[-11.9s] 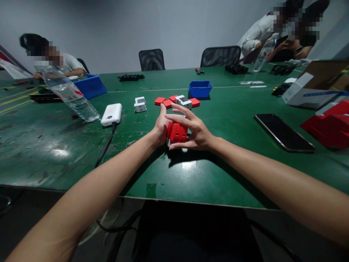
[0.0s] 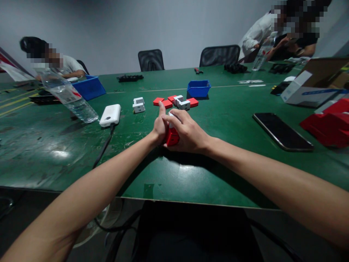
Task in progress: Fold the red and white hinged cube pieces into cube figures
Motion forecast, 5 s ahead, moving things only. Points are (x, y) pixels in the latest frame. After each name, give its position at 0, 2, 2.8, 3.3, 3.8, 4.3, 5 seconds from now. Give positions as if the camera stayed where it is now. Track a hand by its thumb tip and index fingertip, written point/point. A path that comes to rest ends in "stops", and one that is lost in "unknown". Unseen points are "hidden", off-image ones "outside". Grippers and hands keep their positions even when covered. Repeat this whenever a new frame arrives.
red and white hinged cube piece: (173, 133) (171, 131) (173, 129) (176, 130) (173, 124) (174, 123) (176, 132)
right hand: (167, 144)/(160, 121) (172, 133)/(169, 127) (170, 134)/(169, 126) (171, 134)/(167, 124) (168, 132)/(171, 117) (165, 131)/(176, 124) (164, 156)/(171, 120)

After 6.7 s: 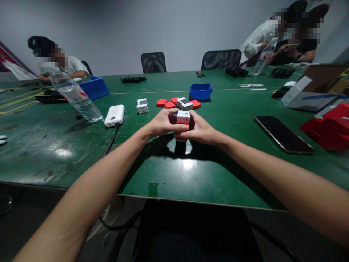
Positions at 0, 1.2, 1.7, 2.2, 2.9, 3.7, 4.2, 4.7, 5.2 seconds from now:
red and white hinged cube piece: (183, 124) (183, 125) (182, 125) (183, 124) (183, 124) (180, 120) (179, 119) (180, 120) (177, 117)
left hand: (188, 132)/(186, 120) (188, 130)/(188, 121) (188, 123)/(186, 118) (189, 130)/(188, 120) (189, 126)/(188, 121) (184, 109)/(186, 113) (186, 111)/(187, 114) (186, 109)/(185, 116) (175, 102)/(180, 112)
right hand: (176, 137)/(178, 116) (179, 135)/(177, 116) (177, 134)/(176, 116) (178, 135)/(178, 116) (177, 132)/(177, 116) (176, 134)/(179, 110) (177, 132)/(177, 110) (177, 131)/(176, 110) (178, 125)/(177, 112)

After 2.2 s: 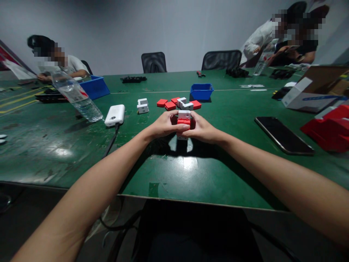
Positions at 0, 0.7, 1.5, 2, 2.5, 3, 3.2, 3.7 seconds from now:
red and white hinged cube piece: (184, 124) (184, 124) (181, 120) (180, 119) (181, 120) (178, 117) (181, 117) (181, 119)
left hand: (190, 130)/(189, 120) (190, 126)/(189, 121) (185, 109)/(187, 113) (187, 112)/(188, 115) (187, 110)/(186, 117) (176, 102)/(181, 112) (181, 104)/(180, 112) (176, 100)/(181, 113)
right hand: (179, 135)/(179, 116) (178, 132)/(178, 116) (177, 134)/(180, 110) (178, 132)/(179, 110) (178, 132)/(177, 110) (179, 125)/(178, 112) stops

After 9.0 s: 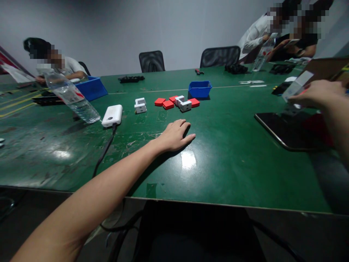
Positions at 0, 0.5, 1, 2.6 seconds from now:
red and white hinged cube piece: (303, 95) (309, 102) stops
right hand: (275, 92)/(300, 91) (215, 103)/(217, 96) (182, 113)/(181, 109) unknown

